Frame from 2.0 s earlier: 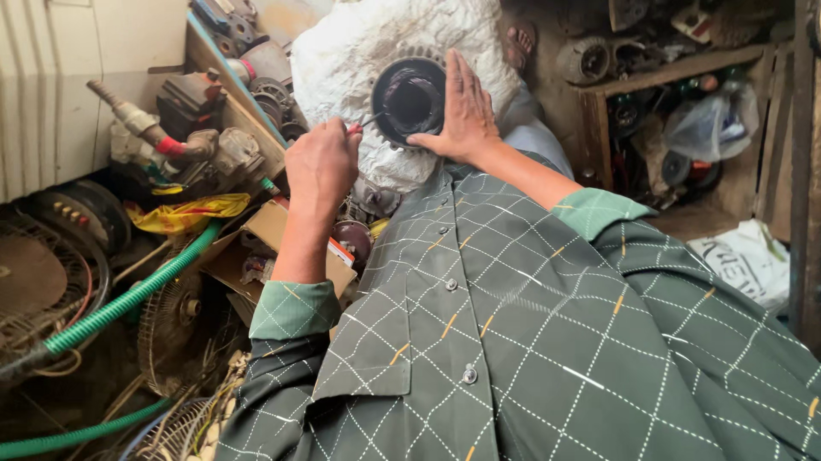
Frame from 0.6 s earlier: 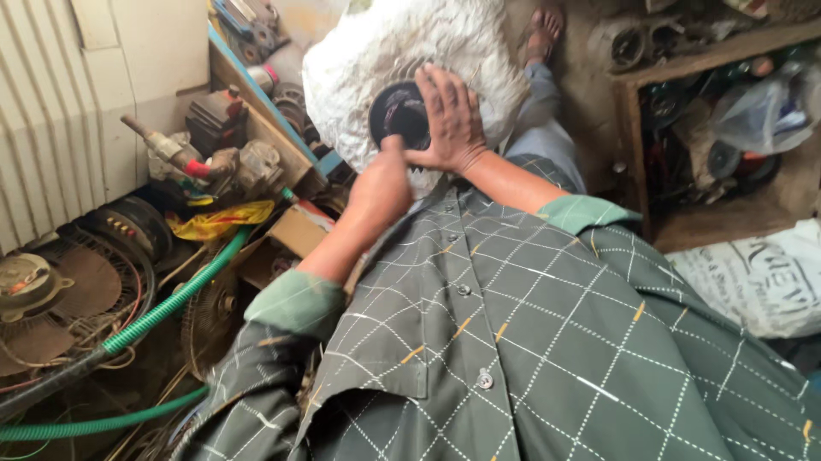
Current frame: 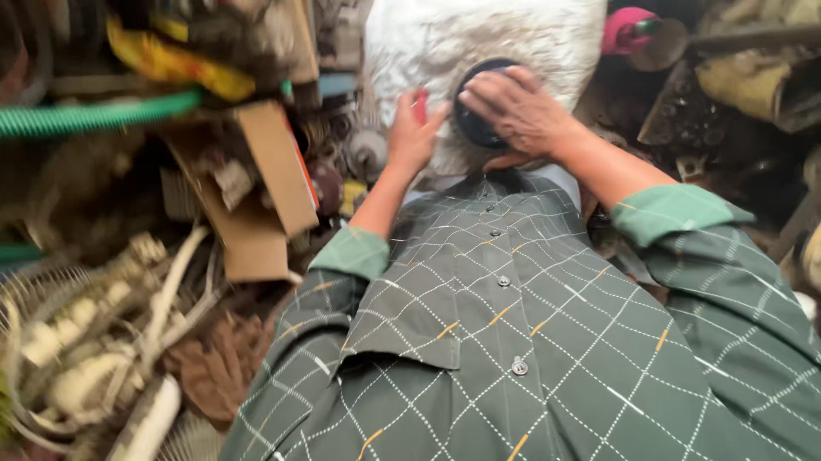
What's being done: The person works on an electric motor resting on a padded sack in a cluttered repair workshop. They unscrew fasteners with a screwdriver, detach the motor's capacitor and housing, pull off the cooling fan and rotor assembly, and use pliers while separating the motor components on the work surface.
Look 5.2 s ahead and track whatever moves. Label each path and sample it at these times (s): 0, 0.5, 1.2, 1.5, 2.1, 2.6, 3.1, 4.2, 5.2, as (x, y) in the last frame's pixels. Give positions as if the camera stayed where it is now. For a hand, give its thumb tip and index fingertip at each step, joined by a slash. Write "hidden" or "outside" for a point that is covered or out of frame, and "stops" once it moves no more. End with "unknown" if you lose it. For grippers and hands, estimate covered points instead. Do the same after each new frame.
ribbed grey motor housing: (491, 102) (501, 100) (510, 96) (508, 95) (498, 104) (501, 101) (511, 103) (511, 98) (483, 95)
red-handled screwdriver: (419, 102) (442, 106) (453, 101) (450, 94) (447, 89) (456, 77) (463, 78) (403, 148) (747, 298)
left hand: (446, 104)/(423, 88) (470, 115)/(439, 96) (482, 112)/(448, 89) (481, 107)/(449, 83) (502, 113)/(445, 80) (500, 94)/(457, 79) (505, 94)/(464, 75) (414, 147)/(413, 151) (497, 103)/(483, 73)
right hand: (489, 169)/(464, 92) (501, 166)/(498, 113) (514, 160)/(504, 106) (516, 160)/(495, 102) (523, 101)/(472, 54) (490, 78)/(475, 55) (495, 81)/(491, 62) (545, 145)/(543, 116) (771, 292)/(781, 280)

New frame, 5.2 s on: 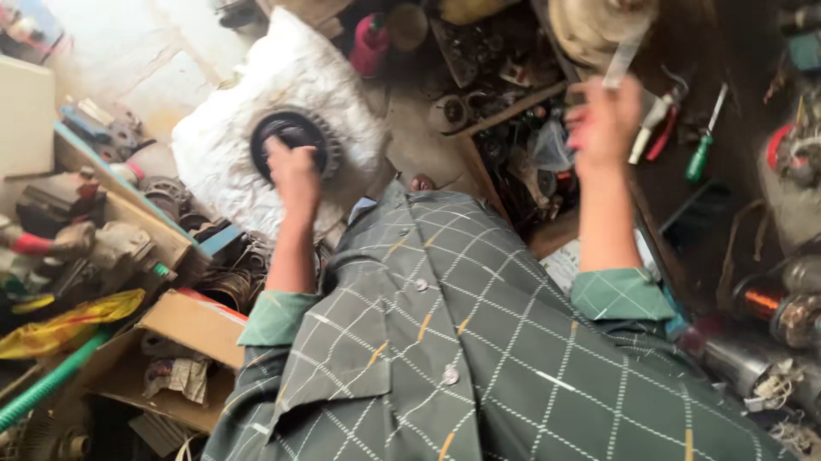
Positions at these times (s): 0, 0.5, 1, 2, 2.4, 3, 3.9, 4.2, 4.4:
ribbed grey motor housing: (295, 143) (288, 144) (276, 164) (220, 187) (216, 190) (216, 191) (213, 187) (215, 183) (223, 181)
left hand: (307, 140)/(281, 130) (315, 103)/(287, 139) (281, 143)/(268, 161) (157, 177)/(187, 184) (170, 184)/(196, 195) (170, 183)/(193, 190) (170, 179)/(195, 185) (175, 176)/(189, 175) (176, 174)/(207, 182)
right hand: (599, 87)/(597, 74) (650, 135)/(653, 138) unknown

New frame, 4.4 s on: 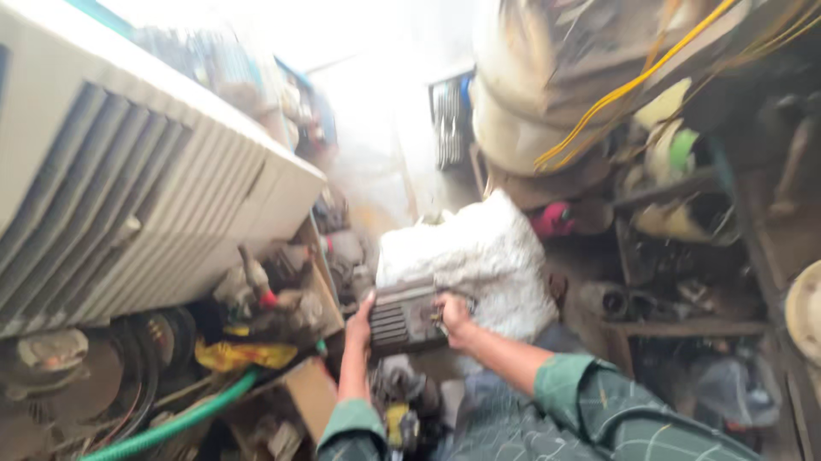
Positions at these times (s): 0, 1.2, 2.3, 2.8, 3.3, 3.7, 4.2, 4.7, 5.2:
ribbed grey motor housing: (408, 315) (505, 298) (477, 317) stops
left hand: (373, 288)/(387, 297) (471, 292)/(468, 265) (422, 325)/(420, 320) (426, 302)/(410, 295) (426, 317)/(427, 305) (429, 321)/(429, 318) (432, 318)/(429, 312) (438, 316)/(426, 320) (442, 324)/(433, 322)
right hand: (435, 291)/(429, 295) (500, 298)/(493, 300) outside unknown

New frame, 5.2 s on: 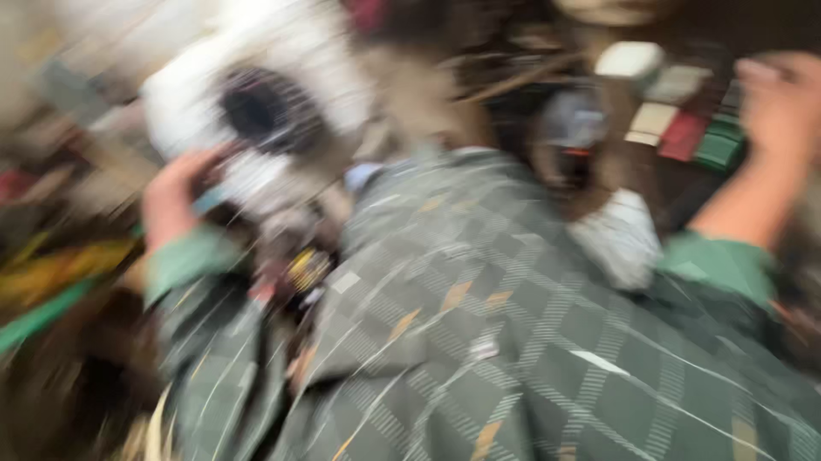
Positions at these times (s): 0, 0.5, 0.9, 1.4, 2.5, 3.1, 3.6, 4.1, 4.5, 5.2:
orange-red handled pliers: hidden hidden hidden hidden hidden hidden hidden (541, 42) (334, 170) (299, 172)
left hand: (245, 141)/(244, 147) (210, 138)/(246, 145) (247, 191)/(261, 187) (253, 158)/(245, 155) (237, 153)/(228, 157) (236, 166)/(237, 167) (236, 142)/(250, 136) (257, 146)/(257, 141) (255, 156)/(259, 152) (249, 151)/(258, 161)

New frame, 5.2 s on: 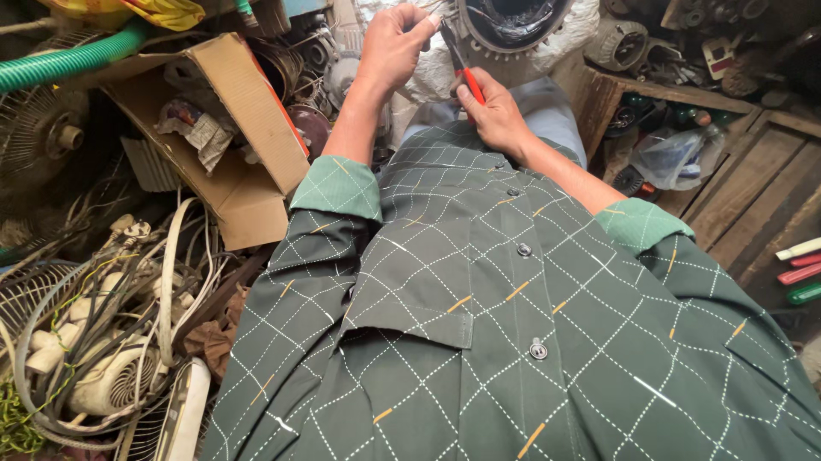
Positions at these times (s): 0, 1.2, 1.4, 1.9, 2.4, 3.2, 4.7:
orange-red handled pliers: (466, 74) (452, 80) (449, 78) (450, 73) (458, 74) (466, 46) (472, 32)
left hand: (440, 14)/(436, 31) (430, 22)/(425, 34) (428, 24)/(425, 34) (427, 21)/(422, 32) (432, 20)/(418, 34) (435, 8)/(453, 16) (438, 16)/(453, 21)
right hand: (457, 86)/(454, 90) (451, 83)/(446, 97) (448, 83)/(444, 97) (450, 81)/(446, 95) (455, 80)/(455, 93) (441, 64)/(455, 56) (449, 46)/(457, 54)

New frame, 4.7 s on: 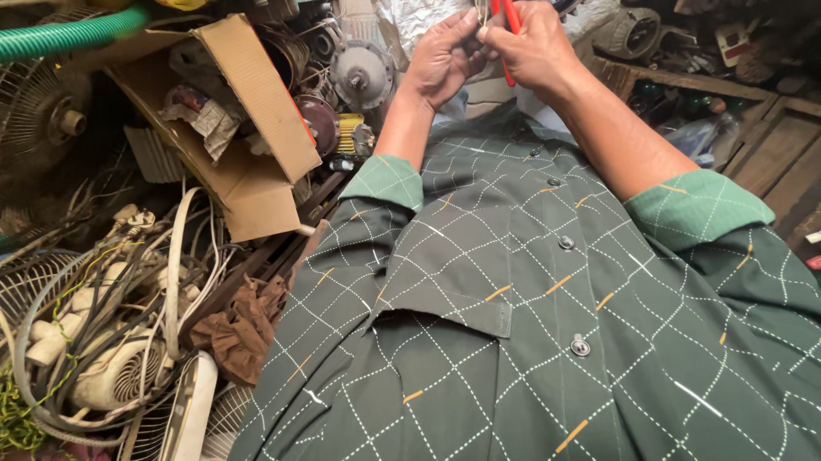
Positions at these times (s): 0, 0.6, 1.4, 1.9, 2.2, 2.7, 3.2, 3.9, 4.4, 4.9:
orange-red handled pliers: (508, 18) (524, 14) (541, 2) (529, 7) (521, 6) outside outside outside outside outside
small piece of wire: (481, 15) (479, 9) outside (484, 18) (486, 32) (561, 13) outside (548, 87) hidden hidden
left hand: outside/(490, 6) (475, 30)/(478, 11) outside (485, 19)/(488, 15) (482, 42)/(480, 42) (556, 30)/(543, 29) outside (552, 99)/(544, 104) (492, 52)/(480, 73) outside
right hand: (483, 32)/(490, 41) (505, 28)/(512, 21) (502, 6)/(508, 3) (494, 18)/(501, 15) (489, 37)/(492, 41) outside/(593, 8) outside/(817, 157) outside outside outside

